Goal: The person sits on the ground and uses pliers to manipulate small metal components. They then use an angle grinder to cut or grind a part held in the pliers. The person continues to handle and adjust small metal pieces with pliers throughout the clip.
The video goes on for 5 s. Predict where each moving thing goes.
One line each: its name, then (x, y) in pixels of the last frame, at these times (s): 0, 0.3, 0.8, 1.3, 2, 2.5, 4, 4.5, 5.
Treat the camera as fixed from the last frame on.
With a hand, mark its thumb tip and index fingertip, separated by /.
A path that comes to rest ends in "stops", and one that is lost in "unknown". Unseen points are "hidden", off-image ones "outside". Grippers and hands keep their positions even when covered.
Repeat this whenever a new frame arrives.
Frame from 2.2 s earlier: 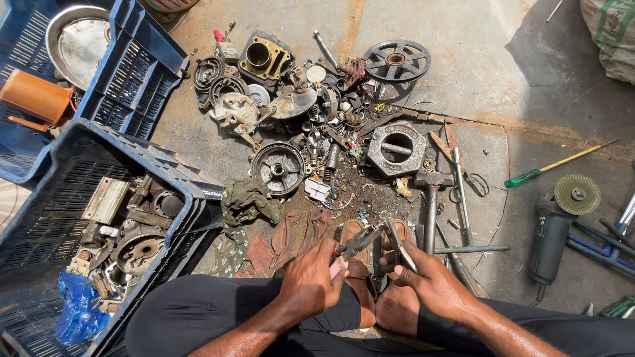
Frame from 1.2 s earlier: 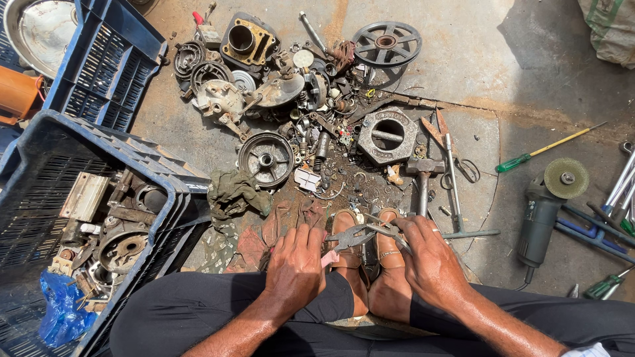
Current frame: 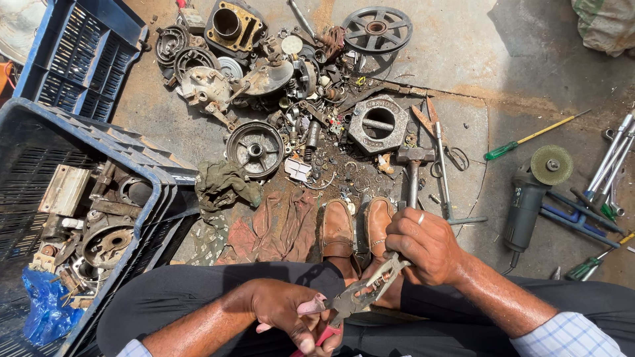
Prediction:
pink and red handled pliers: (338, 312) (330, 290) (332, 247) (328, 248) (334, 273) (334, 303) (322, 249) (321, 248) (334, 317)
silver long-nose pliers: (396, 264) (407, 235) (387, 232) (384, 233) (389, 244) (387, 256) (382, 239) (383, 237) (392, 270)
small metal component: (378, 284) (372, 258) (366, 223) (362, 227) (371, 248) (372, 268) (359, 233) (357, 233) (374, 289)
left hand: (307, 355)/(321, 351) (321, 331)/(324, 321) (325, 265)/(319, 248) (322, 265)/(316, 248) (324, 311)/(329, 294) (308, 349)/(316, 334) (315, 262)/(311, 241) (320, 260)/(307, 244) outside/(313, 345)
right hand: (393, 255)/(391, 241) (390, 232)/(394, 216) (382, 244)/(379, 221) (382, 244)/(379, 217) (399, 247)/(390, 233) (379, 257)/(375, 233) (378, 247)/(377, 233) (377, 247)/(386, 232) (389, 267)/(384, 250)

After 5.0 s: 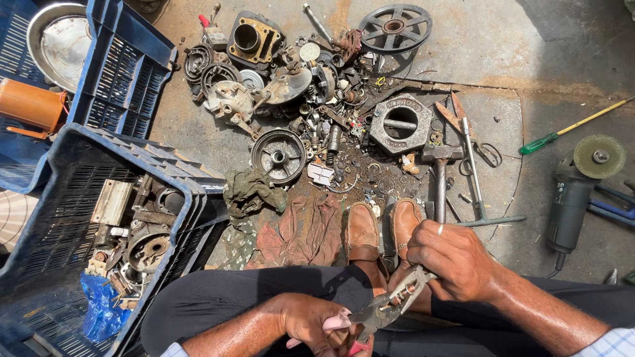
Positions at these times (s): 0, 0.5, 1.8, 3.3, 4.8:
pink and red handled pliers: (362, 322) (354, 262) (351, 261) (353, 262) (356, 265)
silver long-nose pliers: (421, 275) (418, 235) (414, 248) (414, 235) (406, 248)
small metal component: (403, 295) (386, 230) (385, 246) (382, 230) (385, 242)
left hand: outside/(342, 350) (355, 292)/(342, 274) (347, 275)/(340, 257) (357, 294)/(350, 276) (352, 290)/(345, 270)
right hand: (417, 272)/(411, 253) (415, 247)/(411, 227) (412, 258)/(418, 239) (406, 250)/(398, 245) (412, 255)/(405, 238)

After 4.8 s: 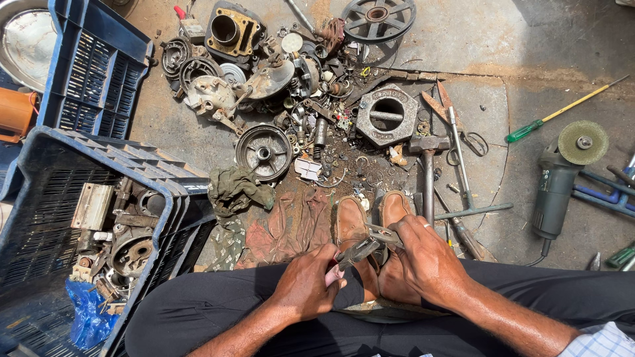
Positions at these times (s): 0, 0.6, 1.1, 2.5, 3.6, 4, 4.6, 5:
pink and red handled pliers: (345, 259) (356, 329) (348, 263) (338, 262) (332, 273) (332, 275) (327, 276) (329, 282)
silver long-nose pliers: (395, 240) (407, 277) (421, 207) (400, 261) (393, 274) (396, 280) (394, 282) (395, 293)
small metal component: (374, 235) (394, 300) (377, 228) (375, 235) (374, 254) (376, 261) (370, 263) (374, 274)
left hand: (342, 284)/(335, 264) outside (352, 304)/(344, 284) (338, 302)/(340, 268) (323, 305)/(333, 273) (323, 305)/(329, 281) (316, 303)/(330, 278) (316, 308)/(323, 289)
right hand: (401, 247)/(393, 231) (390, 267)/(392, 253) (401, 229)/(406, 219) (403, 270)/(381, 266) (393, 292)/(401, 306) (391, 331)/(406, 305) (392, 328)/(403, 311) (388, 351)/(405, 321)

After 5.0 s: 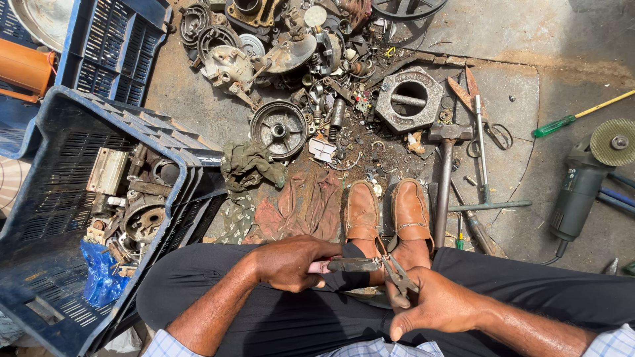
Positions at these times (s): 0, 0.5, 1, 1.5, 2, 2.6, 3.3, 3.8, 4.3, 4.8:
pink and red handled pliers: (335, 265) (336, 248) (285, 177) (276, 170) (277, 170) (322, 182) (332, 182) stops
silver long-nose pliers: (402, 282) (415, 280) (392, 185) (373, 147) stops
small metal component: (382, 261) hidden hidden hidden hidden (369, 146) (371, 140) (360, 149) (355, 153) (351, 155)
left hand: (321, 289)/(329, 272) (328, 261)/(329, 253) (299, 194)/(299, 178) (292, 188)/(293, 174) (294, 192)/(293, 176) (322, 210)/(319, 183) (325, 208)/(327, 180) (334, 213)/(341, 191) (334, 215)/(340, 190) (340, 214)/(342, 199)
right hand: (390, 337)/(409, 309) (399, 330)/(420, 303) (378, 195)/(388, 190) (327, 165)/(317, 160) (317, 171)/(319, 168) (376, 149)/(373, 136) (376, 147)/(368, 131) (369, 151)/(367, 145) (358, 165)/(361, 156) (355, 169)/(358, 162)

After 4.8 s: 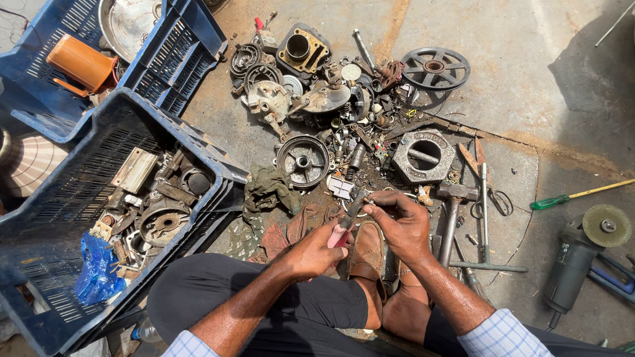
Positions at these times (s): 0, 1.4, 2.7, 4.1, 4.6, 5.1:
pink and red handled pliers: (344, 224) (339, 229) (326, 214) (349, 240) (355, 246) (359, 255)
silver long-nose pliers: (386, 194) (386, 194) (382, 202) (400, 219) (404, 234) (410, 245)
small metal component: (366, 197) (356, 201) hidden (363, 204) (377, 210) (386, 220)
left hand: (348, 252)/(351, 237) (344, 250)/(348, 239) (345, 226)/(340, 228) (361, 262)/(363, 261) (366, 280)/(365, 276) (364, 287)/(361, 284)
right hand: (368, 211)/(372, 205) (358, 212)/(362, 208) (390, 203)/(389, 194) (400, 227)/(389, 216) (392, 254)/(386, 248) (399, 286)/(419, 270)

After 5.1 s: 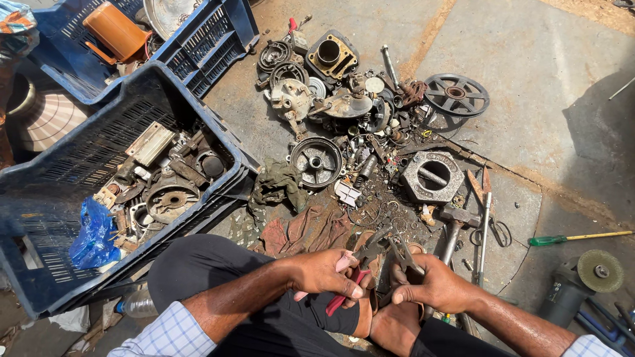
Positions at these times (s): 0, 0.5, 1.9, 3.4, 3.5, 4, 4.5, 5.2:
pink and red handled pliers: (358, 264) (362, 270) (352, 250) (342, 250) (340, 251) (341, 257) stops
silver long-nose pliers: (408, 262) (408, 267) (424, 263) (403, 272) (401, 274) (399, 285) (398, 291) (396, 274)
small metal component: (390, 233) (399, 241) (384, 229) (384, 258) (382, 260) (383, 271) (381, 274) hidden
left hand: (359, 295)/(356, 292) (365, 306)/(361, 300) (357, 266)/(349, 250) (333, 245)/(335, 229) (326, 248)/(332, 230) (335, 245)/(335, 232) (331, 243)/(334, 234) (352, 283)/(344, 278)
right hand: (392, 300)/(413, 288) (404, 281)/(390, 288) (415, 288)/(407, 259) (401, 290)/(408, 252) (396, 292)/(401, 255) (385, 290)/(393, 283) (371, 299)/(377, 285) (389, 281)/(392, 274)

